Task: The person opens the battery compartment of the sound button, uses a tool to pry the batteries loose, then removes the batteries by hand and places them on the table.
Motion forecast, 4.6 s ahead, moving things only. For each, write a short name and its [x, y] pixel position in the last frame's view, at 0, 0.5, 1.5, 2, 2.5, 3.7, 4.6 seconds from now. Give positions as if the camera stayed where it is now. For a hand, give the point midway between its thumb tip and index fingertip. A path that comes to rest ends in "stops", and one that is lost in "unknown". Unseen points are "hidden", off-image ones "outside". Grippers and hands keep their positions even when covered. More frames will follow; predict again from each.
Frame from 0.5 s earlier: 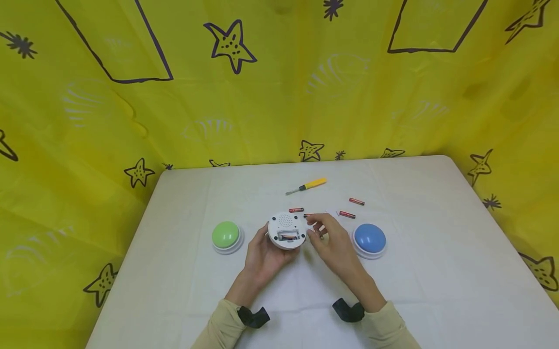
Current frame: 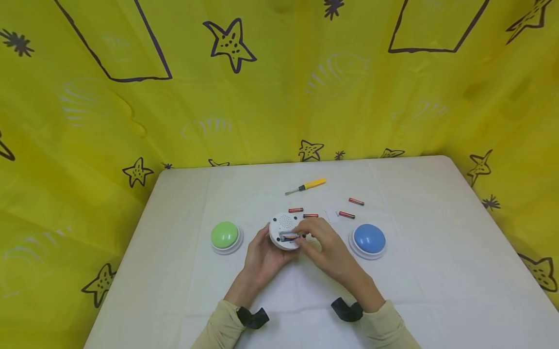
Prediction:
dark blue sound button with white base: [286, 232] [288, 232] [292, 238] [290, 238] [281, 237] [279, 235] [281, 245]
red and black battery: [288, 238] [290, 239] [292, 239] [300, 233] [310, 245] hidden [312, 262]
left hand: [282, 221] [284, 221] [286, 224] [285, 225] [275, 225] [273, 225] [287, 243]
right hand: [298, 239] [292, 244] [296, 240] [304, 235] [313, 249] [315, 261] [295, 251]

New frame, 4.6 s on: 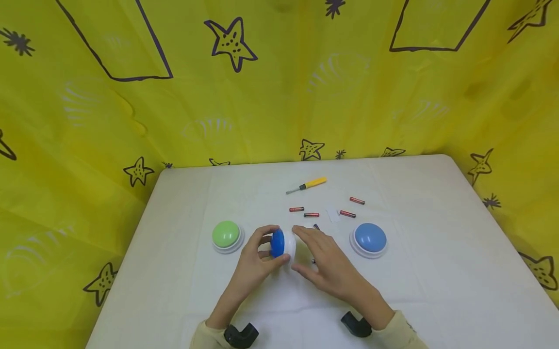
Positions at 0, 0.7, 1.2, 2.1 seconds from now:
dark blue sound button with white base: [282, 244] [278, 256] [275, 254] [268, 212]
left hand: [288, 242] [280, 259] [277, 256] [273, 215]
right hand: [296, 250] [291, 260] [288, 255] [281, 213]

